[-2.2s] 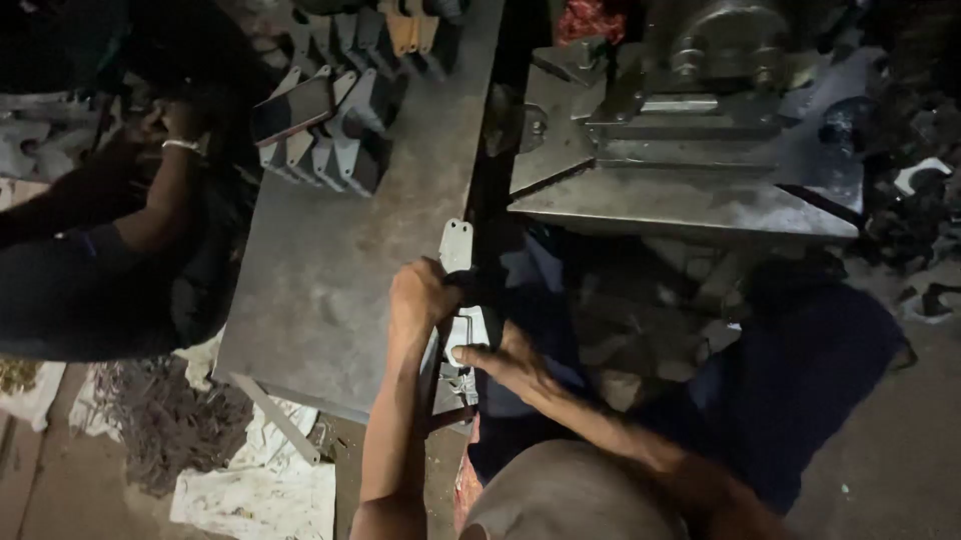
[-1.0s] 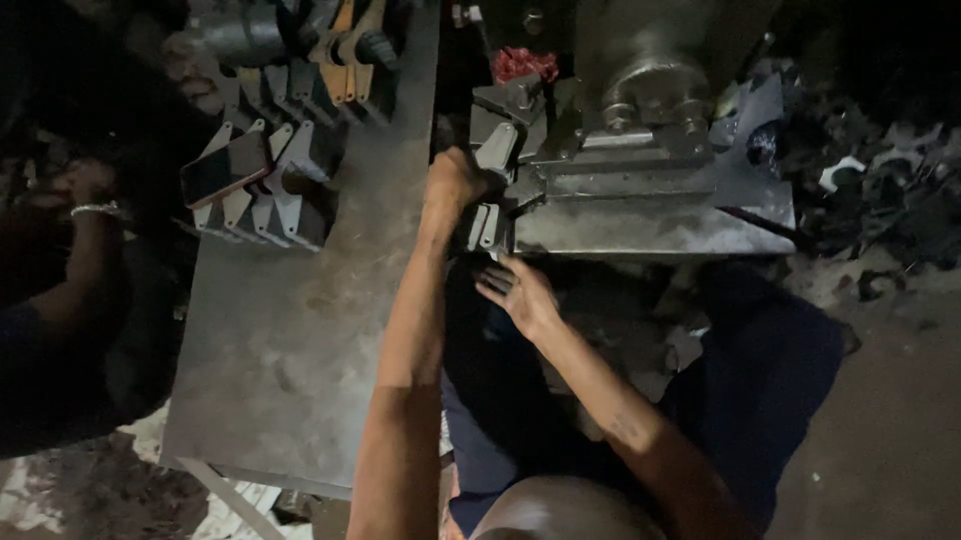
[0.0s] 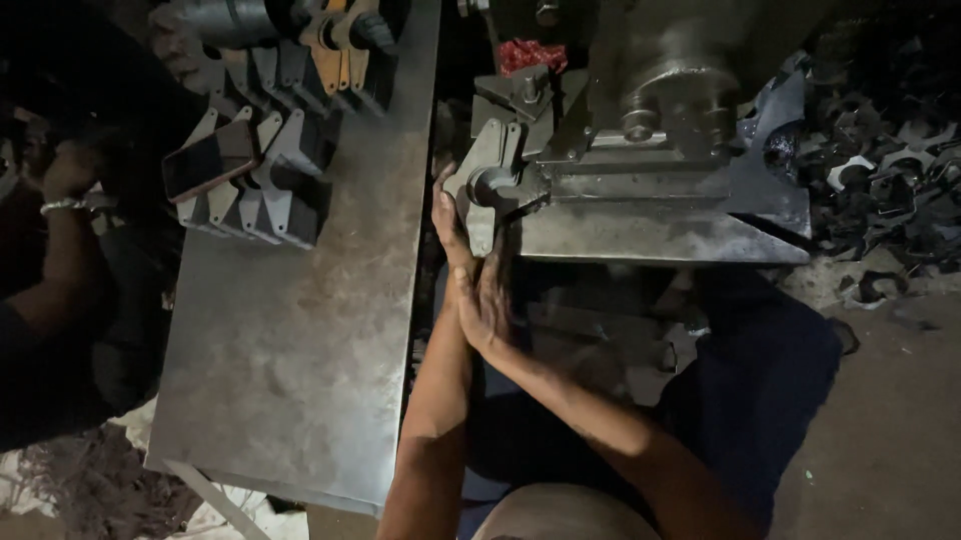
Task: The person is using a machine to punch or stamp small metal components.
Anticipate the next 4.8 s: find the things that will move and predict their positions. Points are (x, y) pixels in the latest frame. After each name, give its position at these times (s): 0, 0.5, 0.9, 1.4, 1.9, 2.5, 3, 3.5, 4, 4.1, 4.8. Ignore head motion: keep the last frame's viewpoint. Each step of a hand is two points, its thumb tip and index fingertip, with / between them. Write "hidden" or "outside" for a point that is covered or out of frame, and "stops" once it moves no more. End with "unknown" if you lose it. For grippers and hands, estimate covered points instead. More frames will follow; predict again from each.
stack of flat metal plates: (483, 187) (486, 181) (477, 158) (491, 160) (494, 163) (487, 182) stops
notched metal clamp plate: hidden hidden hidden hidden hidden (497, 163) (580, 222) (605, 224) (604, 186) (603, 188) (584, 194)
left hand: (438, 192)/(453, 161) (464, 189)/(464, 165) (458, 167)/(452, 140) (476, 172)/(477, 133) (472, 172)/(470, 135) (488, 162)/(466, 187) (557, 209)/(548, 221) (582, 221)/(577, 247) (584, 220)/(597, 238) (589, 223)/(598, 236) (578, 237)/(579, 230)
right hand: (461, 270)/(500, 231) (463, 258)/(505, 217) (511, 193)/(522, 171) (501, 168)/(522, 134) (508, 166)/(518, 134) (562, 242)/(564, 206) (625, 260)/(614, 281) (629, 254)/(616, 275) (622, 199)/(620, 233) (621, 199)/(622, 234) (604, 197)/(596, 220)

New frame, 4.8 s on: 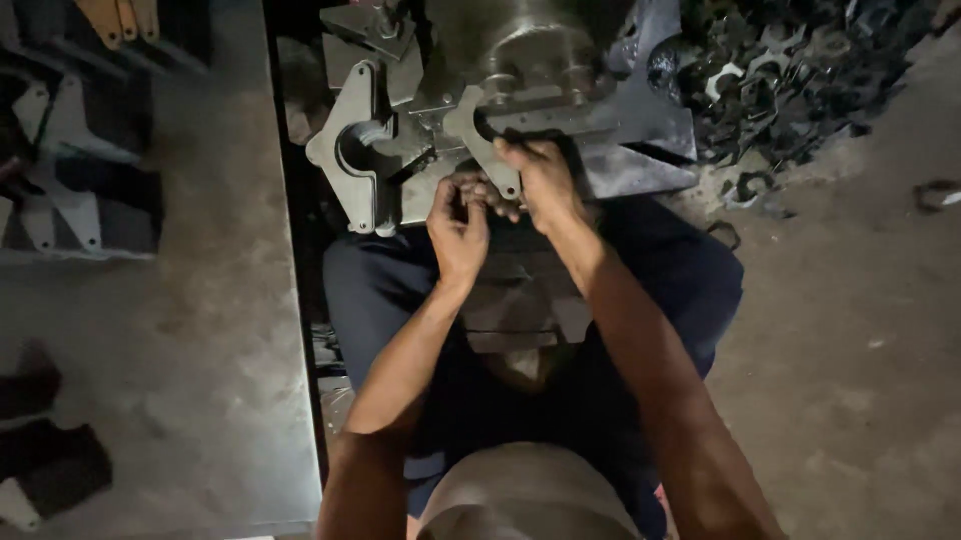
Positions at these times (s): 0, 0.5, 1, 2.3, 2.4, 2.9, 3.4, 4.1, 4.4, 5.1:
notched metal clamp plate: (478, 139) (519, 101) (576, 101) (584, 89) hidden hidden hidden hidden hidden hidden
notched metal clamp plate: hidden hidden hidden (443, 162) (477, 170) (493, 128) (496, 129) (516, 127) (499, 167) (577, 100)
left hand: (480, 190)/(479, 182) (480, 124)/(478, 100) (520, 165)/(531, 152) (418, 144)/(409, 140) (454, 158)/(445, 164) (475, 107)/(473, 136) (480, 152)/(474, 162) (468, 127)/(467, 115) (484, 140)/(491, 140) (516, 173)/(523, 164)
right hand: (499, 141)/(495, 168) (573, 120)/(551, 104) (560, 130)/(555, 111) (608, 111)/(601, 94) (702, 99)/(706, 111) (521, 160)/(512, 176) (522, 157)/(514, 177) (568, 133)/(549, 124) (526, 201)/(516, 187) (569, 163)/(561, 120)

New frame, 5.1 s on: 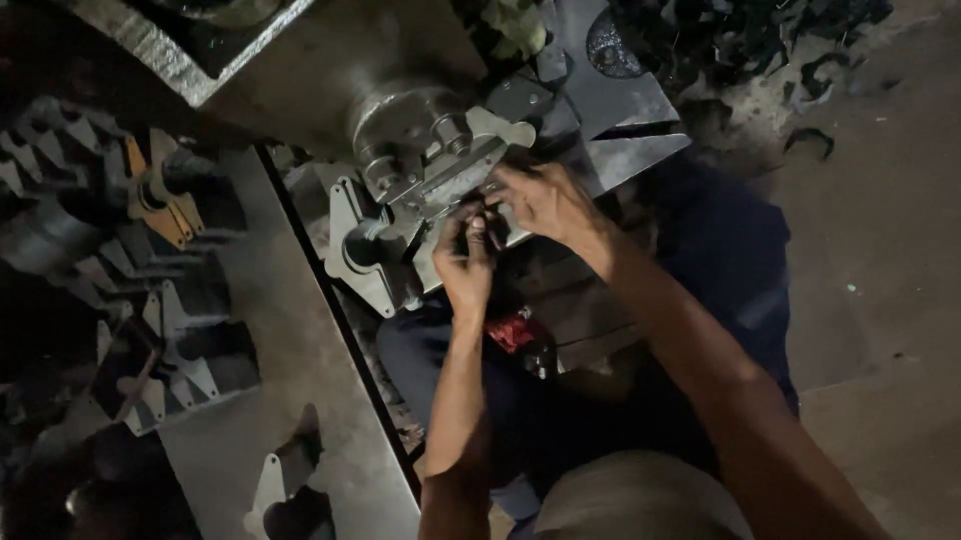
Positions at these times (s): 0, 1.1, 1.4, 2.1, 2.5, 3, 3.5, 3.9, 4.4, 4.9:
notched metal clamp plate: hidden (344, 272) (467, 233) (459, 190) (471, 194) (467, 169) hidden hidden hidden hidden
left hand: (479, 217)/(483, 206) (335, 267)/(332, 283) (439, 243)/(445, 254) (444, 204)/(457, 216) (451, 224)/(441, 213) (438, 208)/(421, 186) (517, 216)/(518, 203) (545, 221)/(532, 201) stops
right hand: (518, 186)/(487, 159) (539, 135)/(523, 115) (683, 17)/(632, 46) (484, 205)/(498, 227) (491, 183)/(490, 206) (512, 167)/(520, 151) (496, 289)/(486, 286) (513, 299)/(501, 300) (634, 344)/(614, 349) (730, 333)/(699, 347)

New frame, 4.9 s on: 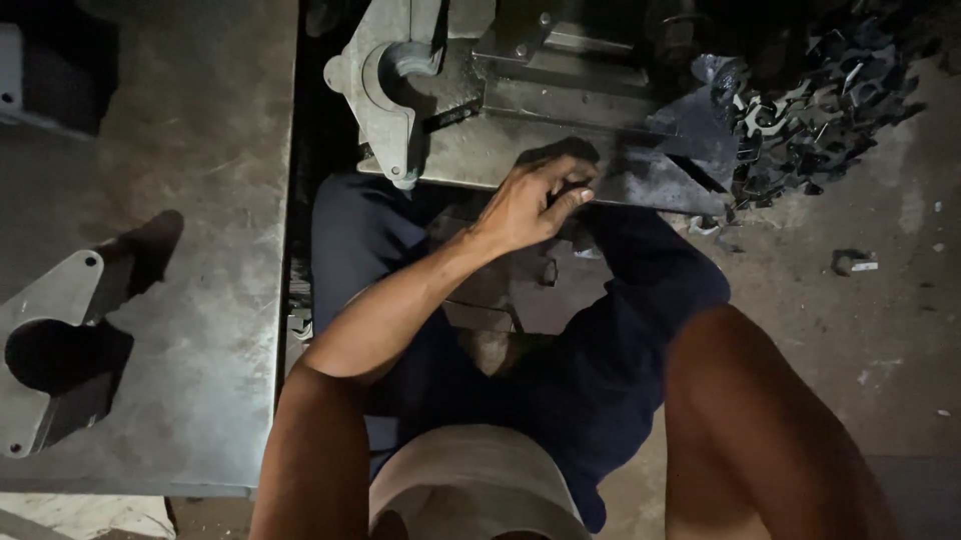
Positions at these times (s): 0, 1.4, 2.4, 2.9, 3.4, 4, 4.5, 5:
notched metal clamp plate: hidden hidden (624, 95) (614, 58) (611, 75) (602, 91) hidden hidden
notched metal clamp plate: hidden hidden hidden hidden (332, 65) (363, 90) (523, 111) (532, 102)
left hand: (589, 195)/(591, 169) (587, 199)/(587, 177) (564, 224)/(578, 206) (553, 212)/(566, 194) (350, 17)/(315, 12) (346, 45)/(320, 53) (509, 88)/(502, 115) (513, 104)/(502, 129)
right hand: (646, 386)/(619, 382) (870, 170)/(850, 180) (602, 130)/(588, 118) (581, 115)/(582, 100) (574, 123)/(578, 108) (616, 113)/(633, 90) (612, 145)/(592, 149) (552, 130)/(537, 158)

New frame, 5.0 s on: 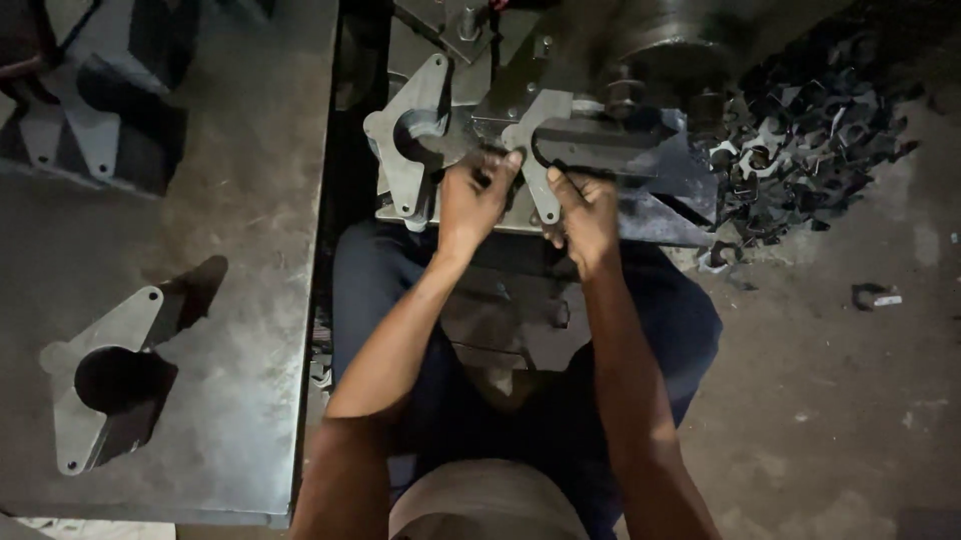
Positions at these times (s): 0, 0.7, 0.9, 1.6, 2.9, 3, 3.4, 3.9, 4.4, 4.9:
notched metal clamp plate: (532, 150) (540, 144) (549, 154) (568, 139) (604, 130) (620, 132) (575, 129) hidden hidden hidden
notched metal clamp plate: hidden hidden hidden hidden (367, 138) (367, 143) (365, 152) (372, 139) (377, 159) (498, 215)
left hand: (514, 153)/(508, 176) (522, 177)/(519, 150) (521, 172)/(531, 141) (531, 169)/(539, 161) (377, 120)/(342, 126) (374, 126)/(344, 138) (350, 120)/(332, 131) (331, 90)/(339, 115) (364, 131)/(350, 129) (483, 209)/(467, 219)
right hand: (551, 171)/(542, 196) (616, 151)/(566, 165) (565, 181)/(559, 180) (566, 197)/(563, 174) (571, 180)/(580, 141) (585, 171)/(615, 127) (595, 157)/(593, 130) (694, 145)/(679, 129) (563, 192)/(560, 193) (519, 248)/(493, 260)

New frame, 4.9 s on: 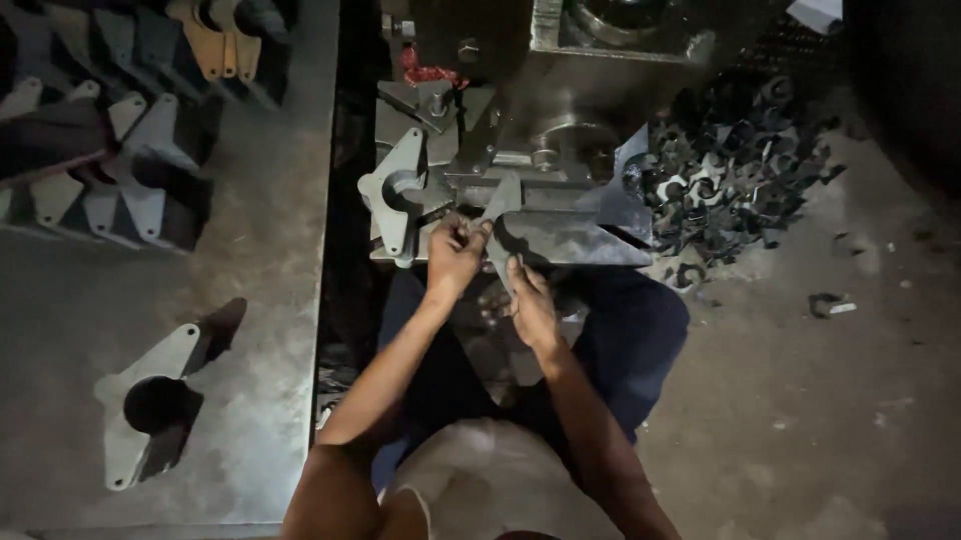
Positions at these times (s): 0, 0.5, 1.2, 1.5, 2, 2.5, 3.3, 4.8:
notched metal clamp plate: (499, 229) (506, 215) (485, 212) (501, 191) (504, 234) (585, 186) (592, 177) hidden
notched metal clamp plate: hidden hidden hidden hidden hidden hidden (384, 183) (486, 207)
left hand: (485, 225)/(471, 235) (493, 201)/(481, 219) (477, 235)/(475, 235) (487, 231)/(478, 211) (475, 216)/(472, 213) (521, 238)/(523, 232) (395, 166)/(357, 165) (474, 210)/(466, 227)
right hand: (520, 258)/(496, 271) (520, 229)/(506, 244) (506, 220)/(498, 238) (543, 225)/(507, 249) (551, 234)/(532, 220) (556, 226)/(555, 208) (557, 203)/(598, 176) (506, 225)/(495, 237)

